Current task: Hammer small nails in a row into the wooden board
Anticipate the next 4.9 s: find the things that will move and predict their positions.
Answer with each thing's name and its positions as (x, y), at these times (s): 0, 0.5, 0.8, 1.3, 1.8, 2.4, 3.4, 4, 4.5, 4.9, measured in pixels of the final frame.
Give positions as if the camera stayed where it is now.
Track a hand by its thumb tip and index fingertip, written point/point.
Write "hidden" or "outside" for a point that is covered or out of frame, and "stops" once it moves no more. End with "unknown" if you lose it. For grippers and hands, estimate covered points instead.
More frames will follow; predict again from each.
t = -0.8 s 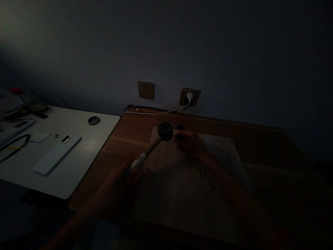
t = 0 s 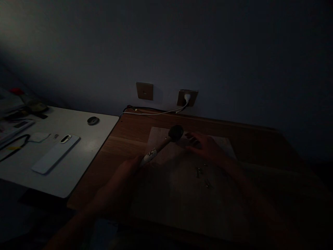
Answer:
black rubber mallet with white grip: (161, 147) (156, 147) (153, 146) (152, 148) (154, 148) (167, 146) (158, 144) (158, 145) (164, 145) (174, 148)
small metal nail: (205, 165) (202, 162) (184, 140) (175, 138) (176, 138) hidden (179, 140) stops
left hand: (146, 170)/(149, 166) (147, 166)/(148, 168) (143, 166)/(144, 168) (141, 168)/(142, 171) (142, 167)/(144, 168) (153, 163)/(153, 162) (150, 163)/(149, 162) (148, 163)/(150, 162) (153, 164)/(152, 165) (159, 164)/(158, 160)
right hand: (186, 147)/(184, 137) (201, 161)/(196, 159) (187, 145)/(182, 140) (178, 141)/(173, 138) (179, 142)/(173, 137) (193, 147)/(190, 139) (188, 143)/(183, 137) (184, 143)/(177, 137) (184, 141)/(179, 135) (195, 148)/(192, 138)

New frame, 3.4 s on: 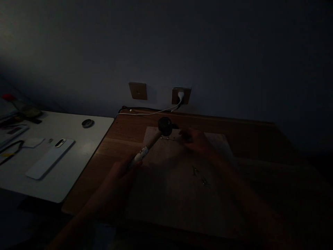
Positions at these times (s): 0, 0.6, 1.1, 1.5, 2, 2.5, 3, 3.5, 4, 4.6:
black rubber mallet with white grip: (152, 144) (152, 145) (158, 145) (169, 147) (167, 146) (162, 146) (160, 147) (161, 148) (167, 145) (173, 145)
small metal nail: hidden hidden hidden (196, 170) (195, 166) (186, 138) (186, 138) (185, 138) hidden hidden
left hand: (143, 163)/(144, 163) (141, 164)/(145, 162) (147, 164)/(147, 165) (153, 164)/(153, 160) (153, 164)/(152, 165) (150, 166)/(151, 166) (149, 166)/(151, 167) (149, 167)/(150, 169) (155, 164)/(155, 165) (162, 161)/(160, 162)
right hand: (184, 141)/(179, 136) (180, 142)/(173, 136) (179, 139)/(174, 134) (191, 146)/(188, 136) (197, 167)/(189, 163) (189, 142)/(183, 137) (192, 142)/(181, 137) (189, 141)/(179, 135) (187, 141)/(183, 136) (199, 148)/(196, 140)

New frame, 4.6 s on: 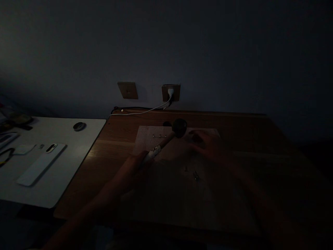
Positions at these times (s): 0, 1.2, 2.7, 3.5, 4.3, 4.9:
black rubber mallet with white grip: (164, 143) (159, 146) (173, 142) (165, 143) (164, 146) (183, 142)
small metal nail: (186, 169) (187, 139) hidden hidden hidden hidden
small metal nail: (197, 176) (197, 176) (198, 177) (197, 141) (195, 139) hidden
left hand: (152, 160)/(152, 161) (146, 163)/(146, 162) (159, 159)/(157, 161) (153, 161)/(151, 163) (151, 163)/(150, 164) (169, 157)/(166, 158)
right hand: (190, 144)/(187, 137) (188, 139)/(184, 138) (203, 177)/(192, 176) (199, 145)/(195, 142) (197, 139)/(192, 138) (207, 146)/(206, 142)

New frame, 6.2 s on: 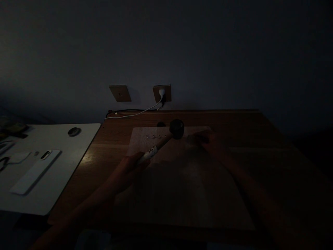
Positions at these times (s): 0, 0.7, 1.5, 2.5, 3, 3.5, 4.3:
black rubber mallet with white grip: (162, 144) (173, 136) (185, 143) (179, 165) stops
light wooden board: (174, 169) (174, 169) (174, 169) (174, 170) (226, 168) (262, 167) (175, 163)
left hand: (149, 161)/(147, 164) (159, 155)/(155, 159) (168, 159)/(166, 160) (126, 174)/(129, 160) (186, 181)/(183, 158) (221, 201)/(224, 181) (118, 183)/(132, 174)
right hand: (199, 138)/(192, 137) (197, 137)/(195, 133) (211, 143)/(213, 131) (226, 185)/(221, 169) unknown

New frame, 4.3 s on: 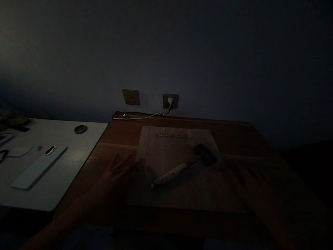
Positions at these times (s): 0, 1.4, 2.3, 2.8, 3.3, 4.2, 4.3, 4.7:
left hand: (127, 181)/(141, 173) (157, 132)/(157, 135) (163, 134)/(164, 138) (164, 134)/(166, 137) (166, 134)/(165, 136) (163, 147)/(166, 140) (161, 148)/(164, 141) (164, 144)/(167, 140)
right hand: (233, 172)/(229, 170) (193, 138)/(193, 140) (188, 136)/(183, 136) (180, 137)/(175, 137) (176, 137)/(172, 136) (187, 137)/(184, 137) (185, 138)/(181, 137) (177, 142)/(174, 140)

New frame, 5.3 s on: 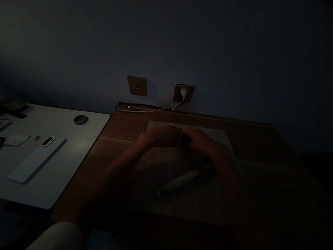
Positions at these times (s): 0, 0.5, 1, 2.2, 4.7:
light wooden board: (186, 168) (186, 168) (186, 168) (127, 166) (193, 186)
left hand: (173, 142)/(177, 139) (176, 147)/(180, 139) (135, 161)/(140, 157) (72, 159)/(73, 161) (163, 158)/(166, 157)
right hand: (189, 142)/(182, 143) (195, 137)/(190, 133) (237, 167)/(235, 162) (172, 181)/(172, 172) (210, 242)/(196, 208)

